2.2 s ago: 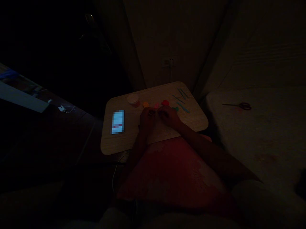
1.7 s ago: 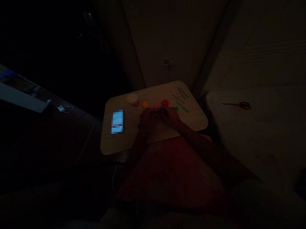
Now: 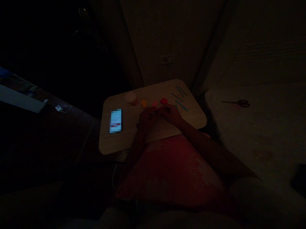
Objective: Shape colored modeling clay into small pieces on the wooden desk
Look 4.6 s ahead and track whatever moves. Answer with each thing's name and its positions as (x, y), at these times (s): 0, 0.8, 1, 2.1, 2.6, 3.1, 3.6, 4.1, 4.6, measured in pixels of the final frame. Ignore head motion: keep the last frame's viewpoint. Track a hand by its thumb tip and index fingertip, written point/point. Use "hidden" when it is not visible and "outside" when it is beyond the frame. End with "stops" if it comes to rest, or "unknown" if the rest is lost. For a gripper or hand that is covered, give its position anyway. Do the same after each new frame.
small piece of dark modeling clay: (157, 111) (150, 112) (149, 112) (145, 110) (163, 86) (152, 109) (153, 112) (154, 115) (154, 116)
left hand: (157, 114)/(158, 110) (151, 112)/(150, 113) (150, 113)/(150, 115) (146, 112)/(145, 110) (164, 87)/(162, 85) (152, 107)/(153, 107) (153, 113)/(152, 111) (154, 111)/(156, 116) (154, 111)/(156, 116)
right hand: (158, 112)/(159, 110) (163, 111)/(160, 110) (164, 111)/(161, 108) (151, 123)/(148, 123) (142, 134)/(140, 135) (152, 114)/(150, 113) (152, 118)/(150, 112) (154, 118)/(153, 115) (154, 119)/(152, 116)

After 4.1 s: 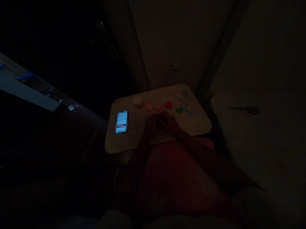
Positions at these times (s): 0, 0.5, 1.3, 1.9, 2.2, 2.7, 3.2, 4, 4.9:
left hand: (159, 114)/(160, 118) (159, 114)/(160, 119) (154, 115)/(154, 114) (152, 119)/(155, 115) (151, 119)/(153, 114) (163, 119)/(165, 115) (161, 117)/(164, 117) (156, 115)/(159, 112) (155, 116)/(159, 113)
right hand: (158, 120)/(158, 118) (158, 121)/(156, 119) (163, 114)/(162, 120) (161, 118)/(158, 119) (159, 120)/(161, 123) (164, 115)/(160, 109) (163, 115)/(159, 110) (162, 116)/(159, 113) (162, 118)/(159, 115)

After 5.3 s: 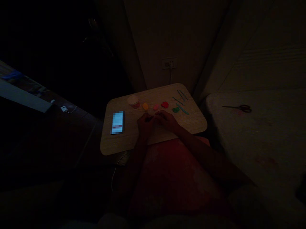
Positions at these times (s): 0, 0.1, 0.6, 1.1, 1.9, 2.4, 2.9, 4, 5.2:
left hand: (155, 117)/(153, 120) (154, 116)/(153, 120) (154, 117)/(156, 114) (153, 115)/(157, 116) (148, 113)/(153, 117) (153, 115)/(154, 112) (153, 116)/(156, 116) (149, 113)/(152, 112) (154, 116)/(155, 113)

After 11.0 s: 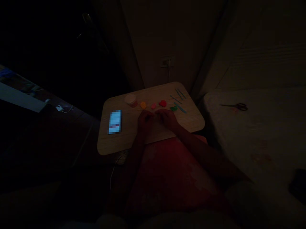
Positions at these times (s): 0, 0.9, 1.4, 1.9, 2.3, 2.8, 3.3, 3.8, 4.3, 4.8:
right hand: (159, 111)/(156, 116) (159, 111)/(160, 113) (157, 116)/(155, 115) (158, 112)/(159, 118) (159, 111)/(155, 111) (154, 117)/(156, 117) (159, 111)/(158, 117) (155, 117)/(155, 116) (159, 111)/(155, 112) (157, 114)/(155, 115)

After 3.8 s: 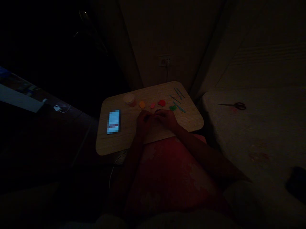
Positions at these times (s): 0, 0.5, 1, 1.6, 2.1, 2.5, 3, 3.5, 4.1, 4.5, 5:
right hand: (154, 116)/(154, 116) (158, 111)/(154, 112) (156, 113)/(154, 115) (158, 112)/(153, 111) (157, 111)/(157, 116) (159, 111)/(155, 111) (157, 112)/(157, 117) (157, 115)/(153, 113) (154, 115)/(157, 117) (158, 112)/(154, 113) (154, 115)/(155, 116)

